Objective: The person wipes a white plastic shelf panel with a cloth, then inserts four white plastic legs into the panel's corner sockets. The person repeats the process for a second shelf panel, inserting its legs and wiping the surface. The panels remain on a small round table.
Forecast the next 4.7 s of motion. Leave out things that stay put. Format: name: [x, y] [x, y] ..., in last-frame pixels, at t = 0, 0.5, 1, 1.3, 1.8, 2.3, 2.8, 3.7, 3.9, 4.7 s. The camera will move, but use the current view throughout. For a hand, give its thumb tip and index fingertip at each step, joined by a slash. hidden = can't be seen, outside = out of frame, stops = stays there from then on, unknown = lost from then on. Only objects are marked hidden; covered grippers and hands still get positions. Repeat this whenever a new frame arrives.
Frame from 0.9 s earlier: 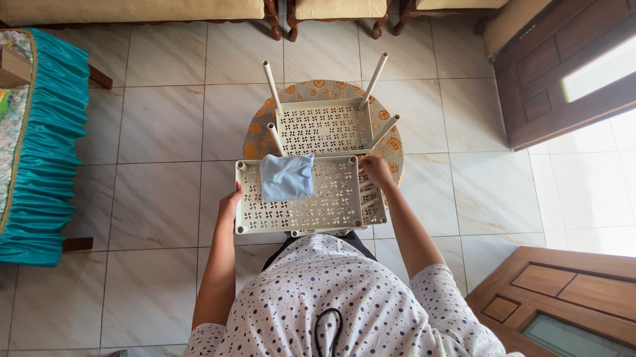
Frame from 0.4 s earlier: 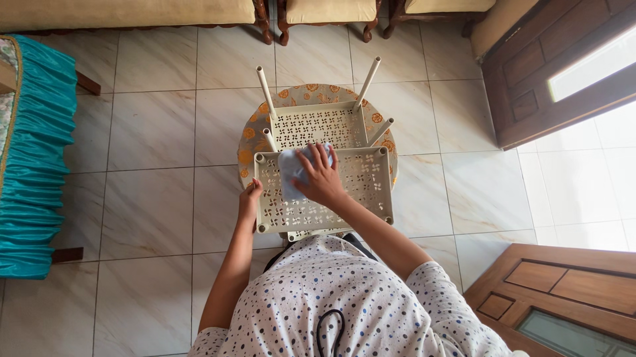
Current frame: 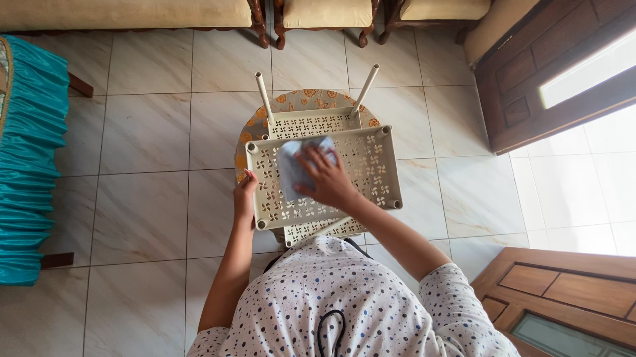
white perforated plastic shelf panel: [324, 178] [333, 128] [337, 130] [335, 132] [335, 136] [323, 120] [325, 116] [294, 98] [280, 96] [285, 103]
light blue cloth: [302, 167] [298, 137] [289, 136] [288, 132] [288, 127] [279, 156] [294, 154] [318, 137] [305, 138] [308, 168]
left hand: [253, 172]/[262, 175] [251, 127]/[261, 132] [259, 126]/[266, 124] [263, 127]/[266, 122] [262, 127]/[267, 122] [247, 120]/[254, 118] [250, 115]/[258, 113] [278, 133]/[285, 134] [261, 133]/[266, 130] [237, 120]/[250, 119]
right hand: [296, 187]/[300, 154] [300, 150]/[302, 120] [286, 157]/[281, 124] [272, 147]/[277, 115] [272, 147]/[270, 121] [268, 181]/[261, 162] [282, 184]/[272, 165] [301, 155]/[298, 140] [298, 163]/[299, 148] [297, 193]/[292, 180]

